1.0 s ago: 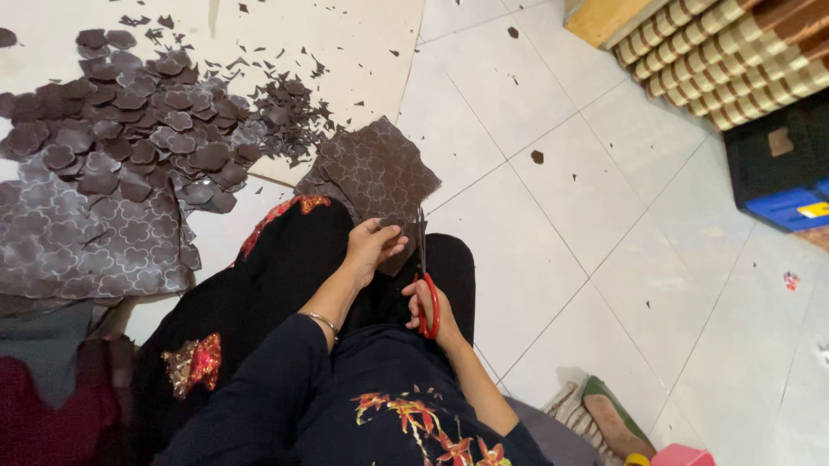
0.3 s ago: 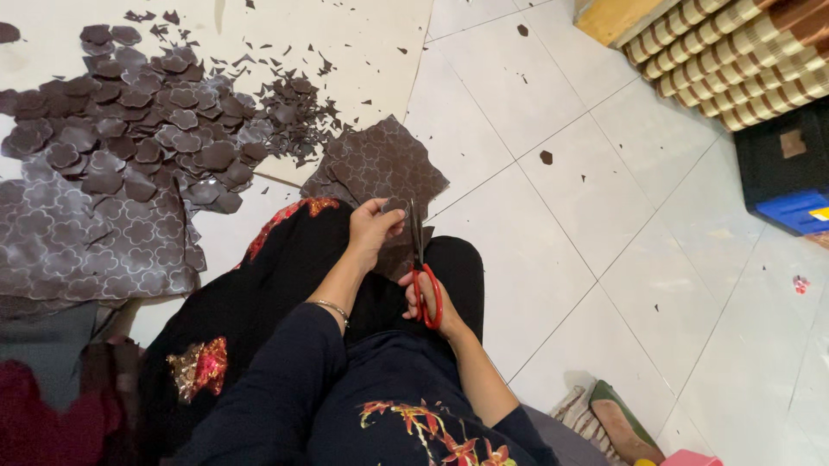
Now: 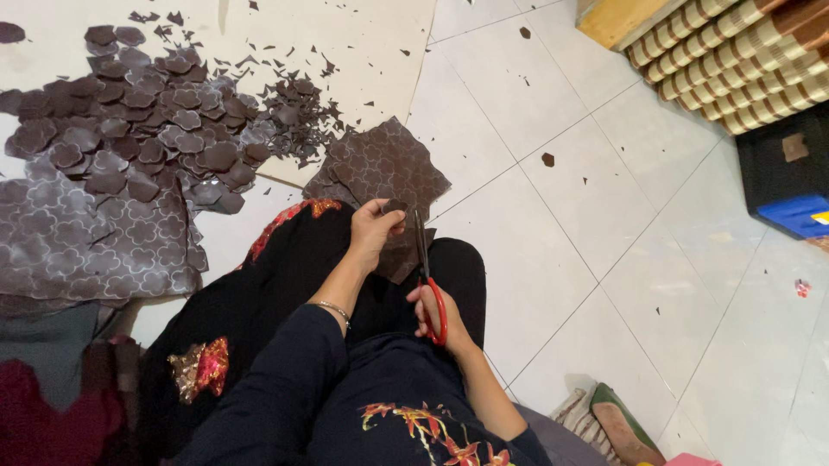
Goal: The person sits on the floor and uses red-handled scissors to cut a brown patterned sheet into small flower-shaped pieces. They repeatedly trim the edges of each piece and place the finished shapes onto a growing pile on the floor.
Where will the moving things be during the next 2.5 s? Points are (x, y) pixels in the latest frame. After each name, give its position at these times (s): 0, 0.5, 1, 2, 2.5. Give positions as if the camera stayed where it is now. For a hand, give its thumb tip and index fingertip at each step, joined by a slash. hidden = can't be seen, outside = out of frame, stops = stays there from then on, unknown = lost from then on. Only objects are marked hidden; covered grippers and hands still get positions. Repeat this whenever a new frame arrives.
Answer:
left hand: (417, 192)/(411, 183) (420, 200)/(414, 191) (421, 201)/(415, 192) (418, 206)/(415, 199) (419, 208)/(416, 201)
right hand: (410, 264)/(394, 283) (404, 271)/(397, 290) (401, 270)/(395, 291) (407, 265)/(405, 296) (406, 265)/(406, 301)

